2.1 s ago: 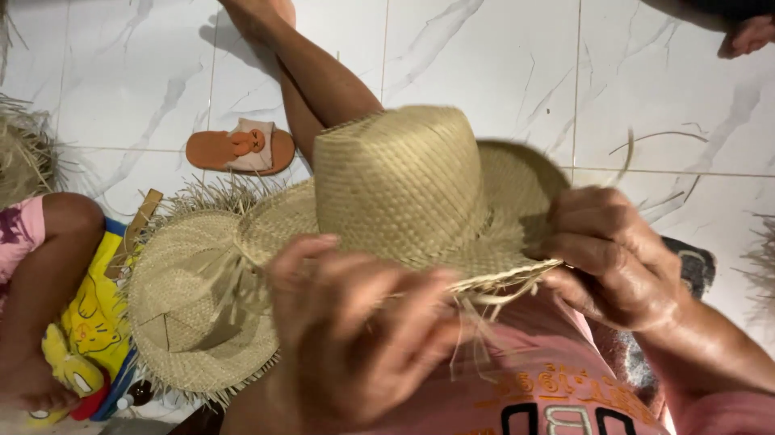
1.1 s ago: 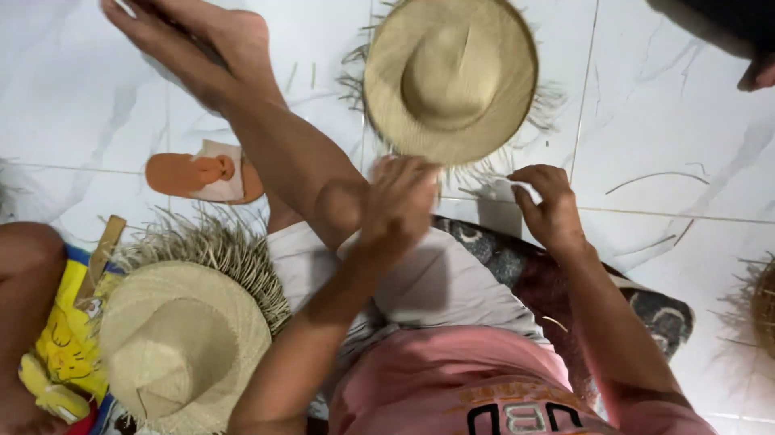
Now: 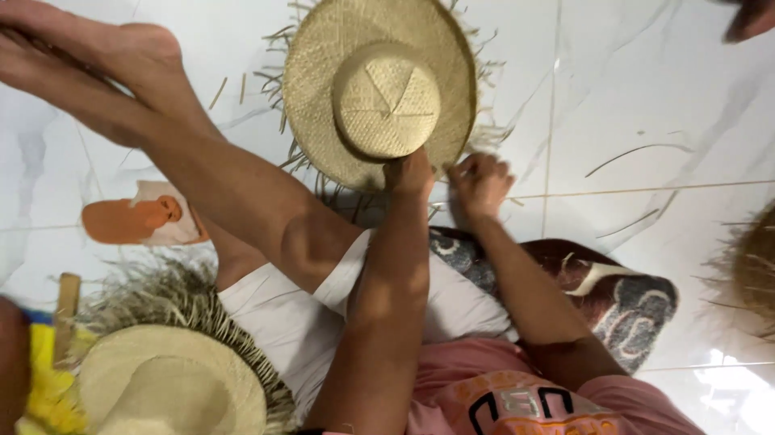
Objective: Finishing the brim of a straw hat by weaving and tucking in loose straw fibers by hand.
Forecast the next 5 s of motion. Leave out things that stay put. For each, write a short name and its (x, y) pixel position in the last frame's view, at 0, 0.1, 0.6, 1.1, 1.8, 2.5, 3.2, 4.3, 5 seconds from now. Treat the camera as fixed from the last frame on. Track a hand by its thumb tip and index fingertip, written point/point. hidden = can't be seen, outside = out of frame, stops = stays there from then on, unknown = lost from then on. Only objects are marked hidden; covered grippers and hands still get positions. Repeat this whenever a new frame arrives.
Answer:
woven straw hat with fringed brim: (381, 92) (386, 88) (368, 93) (381, 98) (365, 95) (398, 95) (384, 96) (381, 108) (373, 107)
left hand: (421, 161)/(419, 158) (423, 159)/(421, 157) (417, 152)/(412, 154) (414, 172)/(418, 176) (404, 135)/(395, 144) (425, 189)/(423, 155) (432, 210)/(429, 169) (450, 192)/(455, 162) (445, 187)/(448, 152)
right hand: (445, 168)/(462, 171) (456, 154)/(478, 159) (462, 71)/(488, 82) (441, 174)/(451, 178) (463, 80)/(482, 83) (439, 177)/(455, 184) (474, 55)/(494, 59) (485, 72)/(488, 82) (458, 155)/(468, 162)

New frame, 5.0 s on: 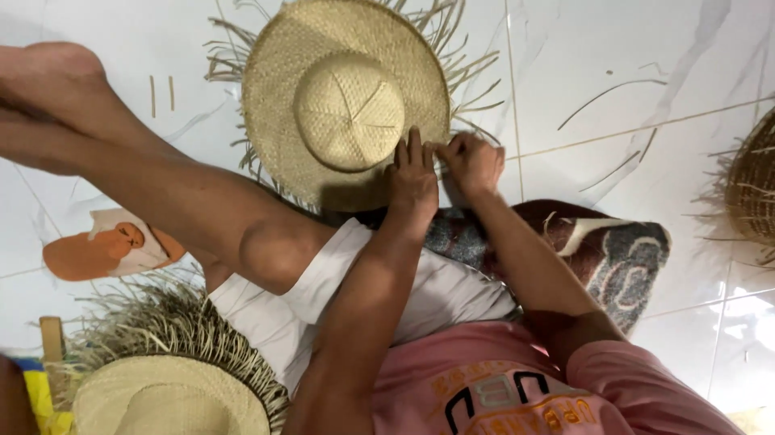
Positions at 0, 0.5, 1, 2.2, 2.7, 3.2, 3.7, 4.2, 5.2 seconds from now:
woven straw hat with fringed brim: (346, 106) (354, 102) (358, 101) (352, 126) (354, 110) (372, 108) (369, 117) (375, 107) (374, 117)
left hand: (429, 181)/(429, 144) (436, 173)/(433, 141) (429, 157)/(431, 149) (433, 175)/(431, 153) (438, 184)/(426, 134) (436, 163)/(433, 156) (445, 187)/(443, 155) (455, 173)/(442, 158) (445, 173)/(435, 152)
right hand: (439, 147)/(450, 152) (430, 41)/(453, 45) (454, 129)/(463, 136) (450, 141)/(458, 146) (452, 54)/(466, 53) (476, 85)/(490, 94) (464, 75)/(480, 82) (456, 45)/(474, 51) (456, 47)/(464, 50)

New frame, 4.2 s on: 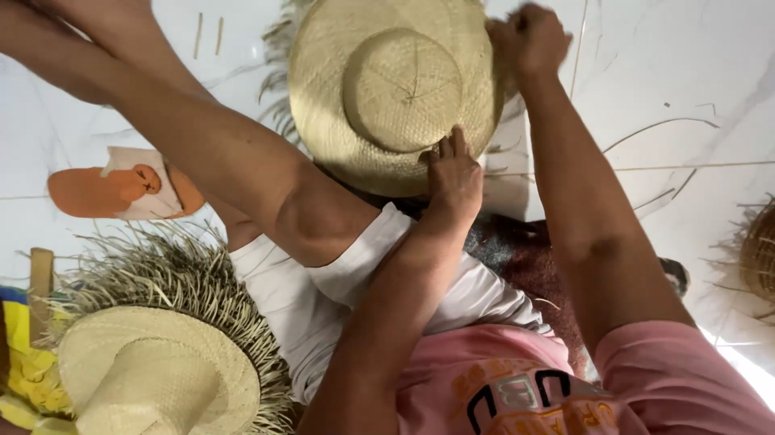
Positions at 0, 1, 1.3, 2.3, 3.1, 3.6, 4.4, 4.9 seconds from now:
woven straw hat with fringed brim: (397, 87) (395, 97) (379, 75) (394, 67) (403, 66) (390, 75) (394, 62) (383, 52)
left hand: (472, 165)/(459, 148) (461, 164)/(453, 141) (425, 154)/(414, 142) (446, 179)/(445, 158) (456, 190)/(453, 169) (481, 142)/(483, 134) (407, 102)/(436, 37) (448, 177)/(438, 142)
right hand: (489, 32)/(507, 41) (489, 34)/(497, 38) (490, 92)/(484, 103) (502, 47)/(516, 54) (520, 57)/(531, 65) (524, 84)/(536, 86) (529, 137)/(518, 123) (481, 136)/(460, 115)

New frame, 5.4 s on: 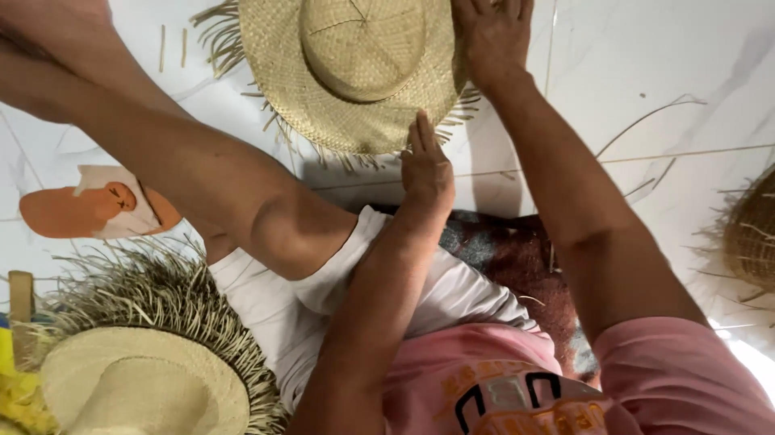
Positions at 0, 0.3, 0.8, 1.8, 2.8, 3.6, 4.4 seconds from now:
woven straw hat with fringed brim: (358, 42) (379, 39) (373, 58) (353, 57) (350, 68) (353, 67) (374, 60)
left hand: (431, 167)/(426, 130) (427, 135)/(405, 123) (434, 175)/(431, 149) (417, 182)/(411, 159) (436, 160)/(430, 143) (437, 179)/(428, 157) (431, 187)/(427, 147)
right hand: (461, 23)/outside (492, 90)/(477, 57) (481, 135)/(463, 100) (496, 110)/(467, 58) (446, 168)/(438, 136) (472, 37)/outside (459, 155)/(453, 126)

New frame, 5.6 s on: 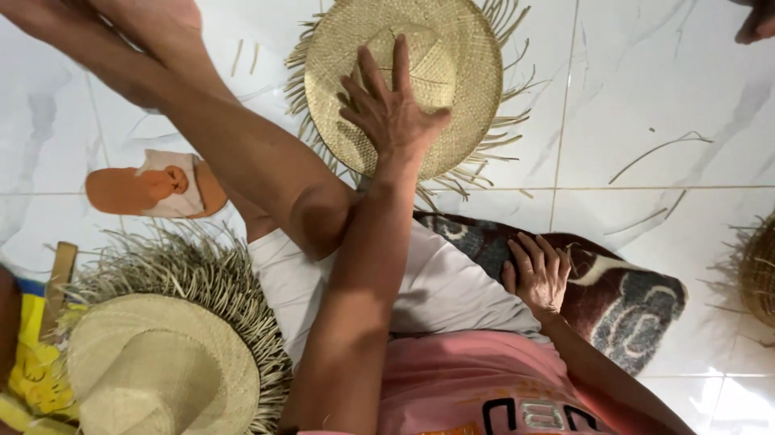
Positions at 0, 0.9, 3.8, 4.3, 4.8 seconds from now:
woven straw hat with fringed brim: (403, 82) (112, 133) (167, 335) stops
left hand: (449, 113)/(402, 38) (293, 92)/(282, 86) (154, 302)/(100, 325) (156, 304)/(102, 327) (152, 304)/(96, 328)
right hand: (509, 259)/(514, 239) (500, 228)/(504, 210) unknown

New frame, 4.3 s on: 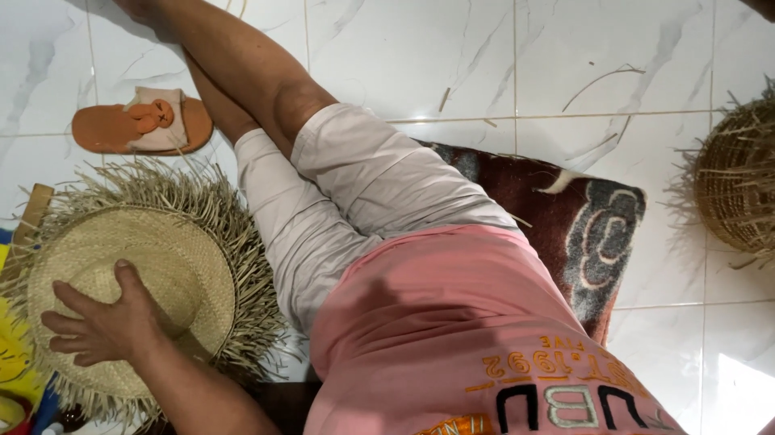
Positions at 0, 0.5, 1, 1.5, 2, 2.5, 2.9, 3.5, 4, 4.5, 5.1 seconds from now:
woven straw hat with fringed brim: (133, 300) (128, 300) (108, 319) (78, 352) stops
straw hat with long loose fibers: hidden hidden (324, 153) (294, 172) (279, 177) (283, 157) (326, 177) (372, 130) (417, 121) (383, 110) (387, 122)
left hand: (120, 266)/(59, 287) (116, 264)/(52, 288) (123, 283)/(51, 299) (188, 300)/(200, 260) (205, 295)/(172, 275) (168, 281)/(168, 265) (313, 300)/(301, 261) (402, 298)/(348, 242) (321, 243)/(309, 229) (388, 260)/(378, 253) (360, 257)/(360, 256)

